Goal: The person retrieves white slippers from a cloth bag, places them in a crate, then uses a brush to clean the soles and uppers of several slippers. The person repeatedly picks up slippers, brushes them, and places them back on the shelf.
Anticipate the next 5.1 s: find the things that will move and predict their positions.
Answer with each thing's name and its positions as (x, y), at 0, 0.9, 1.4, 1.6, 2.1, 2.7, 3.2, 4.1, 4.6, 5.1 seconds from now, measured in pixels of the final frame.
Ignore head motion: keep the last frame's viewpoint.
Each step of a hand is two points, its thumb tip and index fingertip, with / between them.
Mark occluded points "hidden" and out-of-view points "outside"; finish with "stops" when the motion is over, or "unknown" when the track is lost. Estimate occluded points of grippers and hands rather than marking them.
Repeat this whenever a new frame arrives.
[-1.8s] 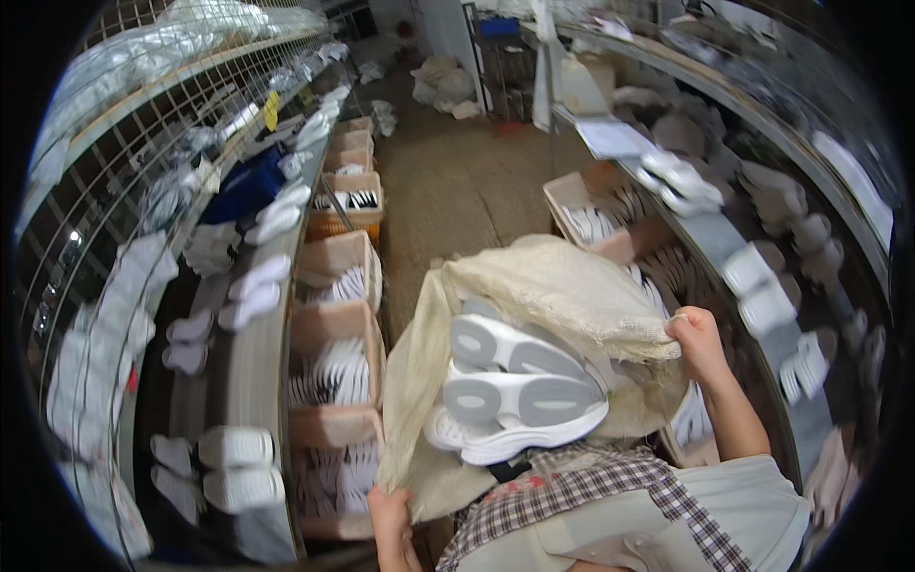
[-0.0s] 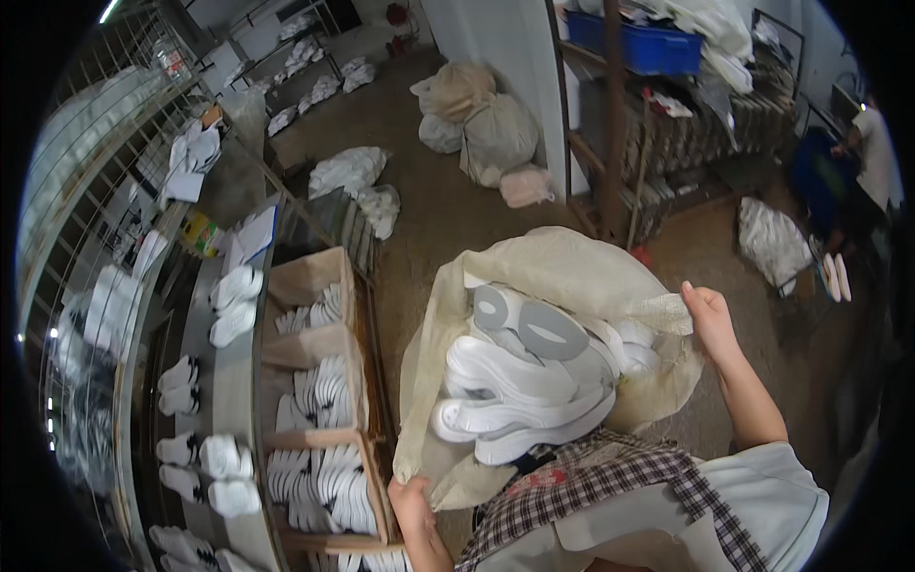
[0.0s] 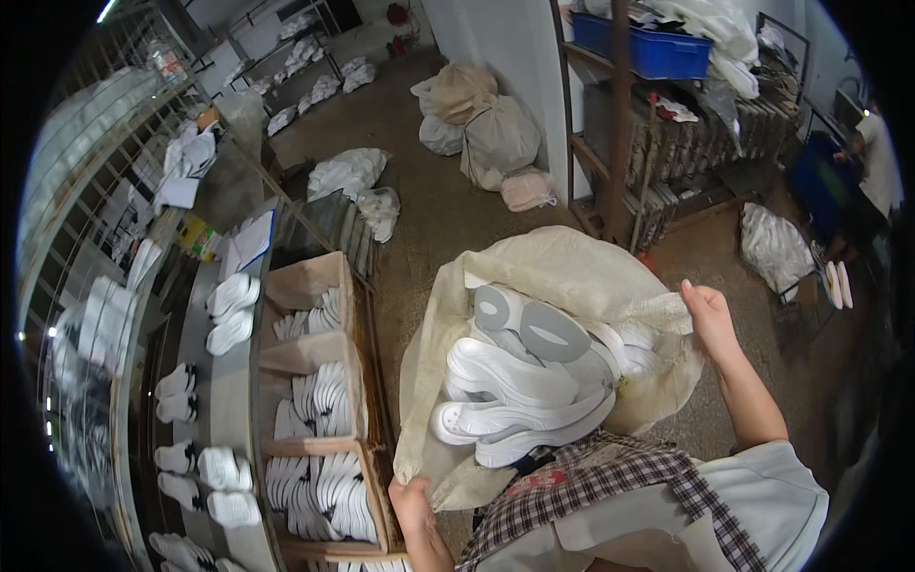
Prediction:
cream woven sack of white soles: (540, 357) (524, 151) (526, 206) (525, 197) (531, 183) (532, 192) (534, 232) (533, 223) (536, 214) (539, 196)
white perforated shoe sole: hidden (519, 251) (519, 251) (519, 251) (519, 251) (519, 251) (542, 269) (557, 229) (557, 229) (548, 217)
left hand: (424, 483)/(418, 464) (461, 181)/(459, 183) (461, 232)/(459, 235) (456, 223)/(456, 228) (463, 190)/(468, 195) (478, 200)/(469, 202) (523, 260)/(514, 263) (491, 268)/(485, 269) (534, 225)/(532, 220) (525, 222)/(520, 218)
right hand: (687, 285)/(680, 311) (582, 126)/(584, 137) (595, 206)/(601, 202) (589, 185)/(595, 179) (585, 179)/(592, 181) (575, 205)/(570, 196) (574, 250)/(581, 253) (587, 225)/(589, 219) (591, 207)/(595, 208) (603, 173)/(601, 178)

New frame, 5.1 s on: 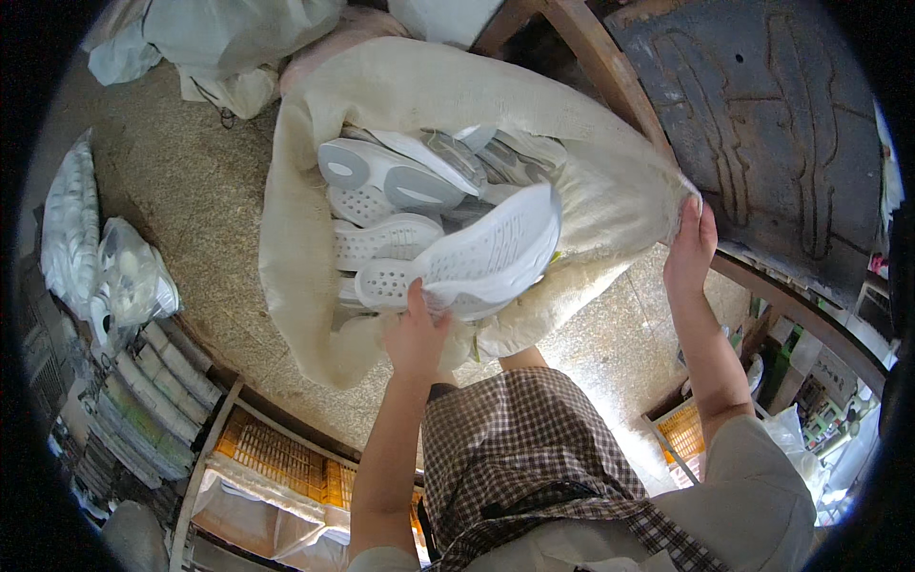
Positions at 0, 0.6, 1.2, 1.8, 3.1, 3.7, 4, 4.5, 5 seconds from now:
cream woven sack of white soles: (450, 207) (426, 215) (430, 215) (410, 185) (432, 181) (426, 190) (430, 190) (430, 187) (448, 192)
white perforated shoe sole: (489, 257) (499, 211) (499, 211) hidden hidden hidden hidden hidden hidden
left hand: (445, 317)/(416, 288) (365, 369)/(324, 347) (278, 336)/(280, 324) (434, 288)/(427, 267) (442, 289)/(446, 279) (444, 217)/(420, 217) (414, 240)/(394, 237) (437, 264)/(435, 236) (441, 266)/(441, 262)
right hand: (691, 200)/(675, 199) (661, 202)/(641, 194) (671, 167)/(653, 162) (410, 297)/(412, 288) (440, 268)/(418, 239) (424, 258)/(420, 241) (433, 233)/(436, 229) (445, 226)/(451, 225) (456, 280)/(458, 255)

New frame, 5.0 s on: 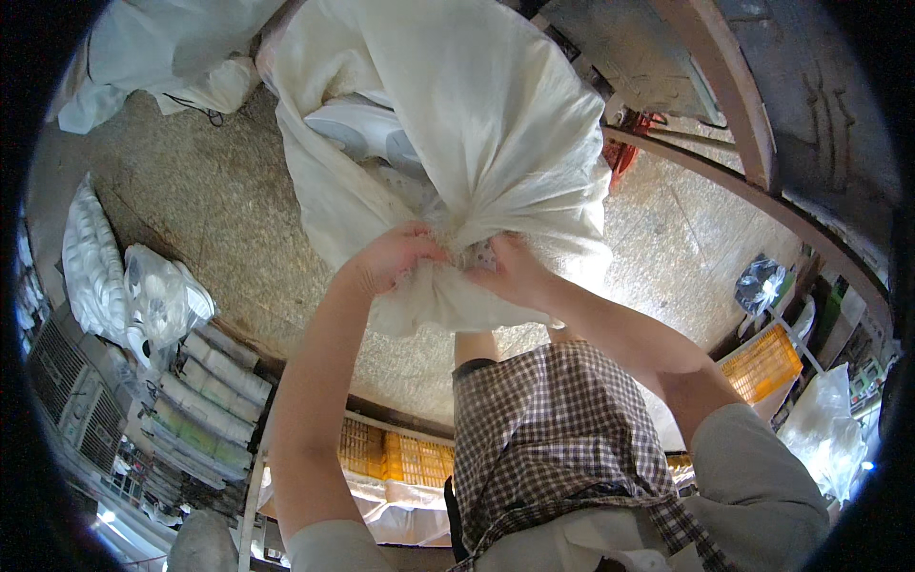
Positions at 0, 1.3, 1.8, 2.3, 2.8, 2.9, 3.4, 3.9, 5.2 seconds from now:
cream woven sack of white soles: (443, 157) (445, 160) (437, 168) (428, 161) (436, 156) (441, 151) (455, 156) (461, 154) (446, 169)
left hand: (447, 248)/(449, 239) (412, 197)/(444, 171) (396, 198)/(411, 181) (424, 238)/(418, 208) (433, 275)/(447, 263) (440, 261)/(455, 250) (475, 239)/(484, 221) (466, 207)/(455, 183) (442, 246)/(432, 224)
right hand: (467, 262)/(467, 230) (508, 254)/(509, 244) (513, 257)/(515, 251) (500, 226)/(510, 220) (454, 221)/(443, 215) (452, 228)/(437, 209) (482, 216)/(470, 198) (485, 216)/(485, 199) (460, 247)/(459, 218)

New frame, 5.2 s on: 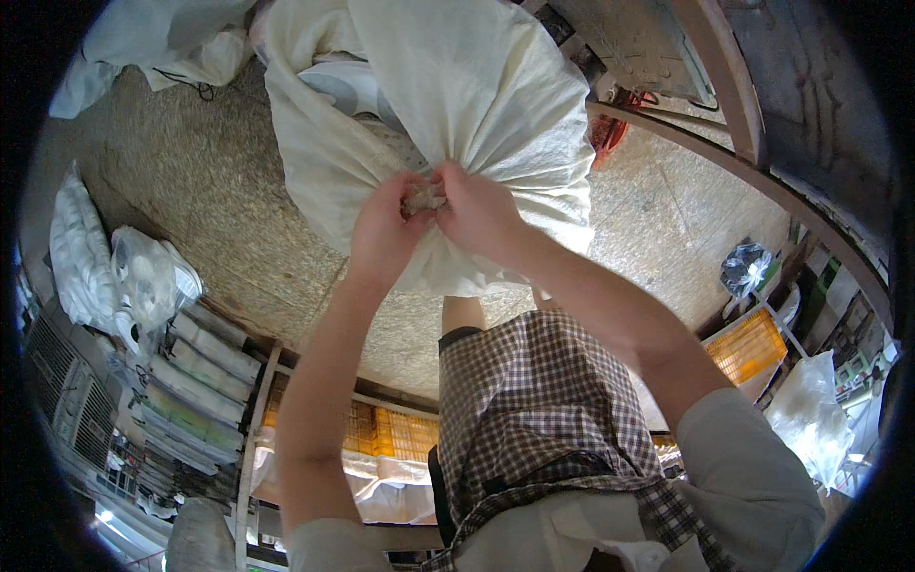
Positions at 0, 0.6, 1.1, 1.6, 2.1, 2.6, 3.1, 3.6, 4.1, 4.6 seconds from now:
cream woven sack of white soles: (432, 136) (393, 150) (388, 158) (88, 105) stops
left hand: (427, 212)/(417, 190) (439, 211)/(429, 216) (431, 232)/(426, 230) (400, 397)/(392, 391) (335, 421)/(340, 426) (166, 385)/(170, 390) (95, 324)/(99, 327) unknown
right hand: (444, 213)/(443, 185) (427, 186)/(431, 178) (421, 163)/(428, 159) (607, 254)/(598, 228) (428, 307)/(432, 290) (277, 114)/(290, 108) unknown

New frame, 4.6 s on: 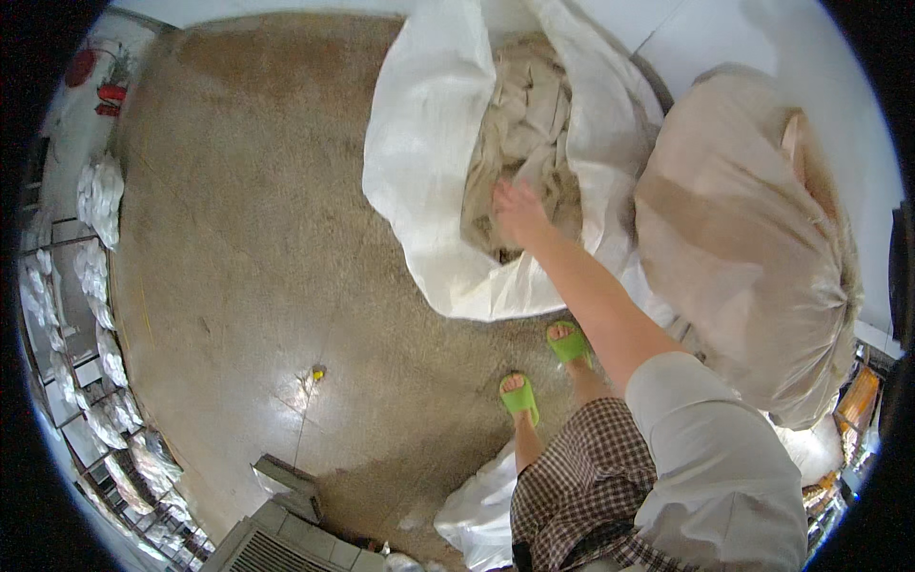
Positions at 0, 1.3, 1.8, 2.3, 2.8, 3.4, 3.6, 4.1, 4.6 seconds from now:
empty cream woven sack: (523, 179) hidden (774, 553) (826, 495) (839, 464) (846, 452) (845, 448) (847, 449) (852, 441)
left hand: (515, 556)/(514, 550) (784, 501)/(794, 493) (840, 397)/(838, 392) (859, 388)/(854, 384) (862, 389)/(856, 386) (860, 407)/(859, 403) (855, 404)/(858, 398) (860, 400)/(860, 393) (865, 403)/(864, 399)

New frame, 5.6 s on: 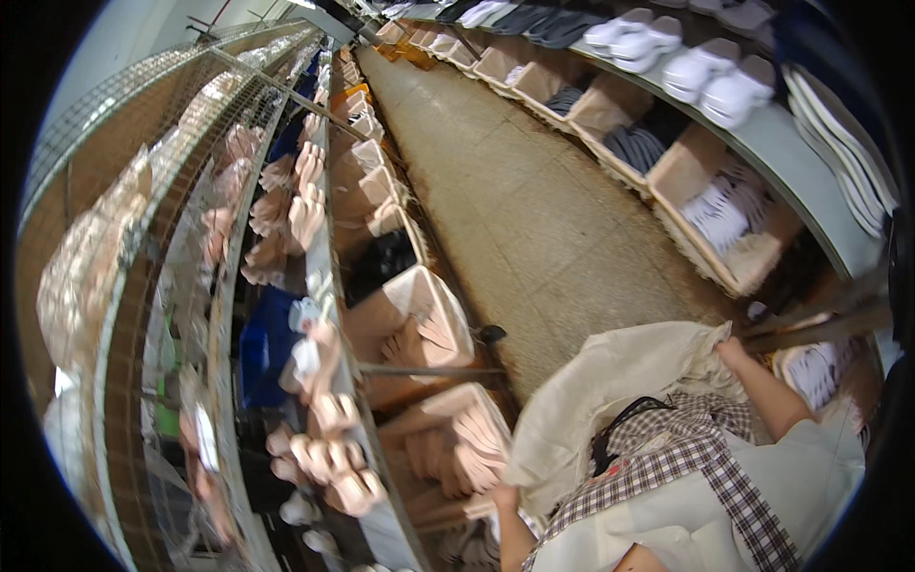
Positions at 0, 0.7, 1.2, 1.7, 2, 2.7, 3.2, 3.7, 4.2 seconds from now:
empty cream woven sack: (600, 389) (464, 192) (430, 136) (407, 97) (398, 89) (377, 70) (364, 63) (357, 82) (360, 96)
left hand: (514, 483)/(504, 480) (415, 245)/(416, 245) (398, 201)/(399, 205) (379, 134)/(382, 138) (370, 117)/(373, 118) (355, 88)/(357, 87) (352, 60)/(351, 61) (348, 72)/(347, 74) (354, 88)/(351, 93)
right hand: (714, 346)/(718, 342) (529, 147)/(533, 152) (468, 91)/(471, 95) (428, 69)/(431, 71) (423, 70)/(428, 70) (403, 54)/(405, 55) (387, 57)/(389, 59) (370, 85)/(374, 83) (368, 94)/(369, 96)

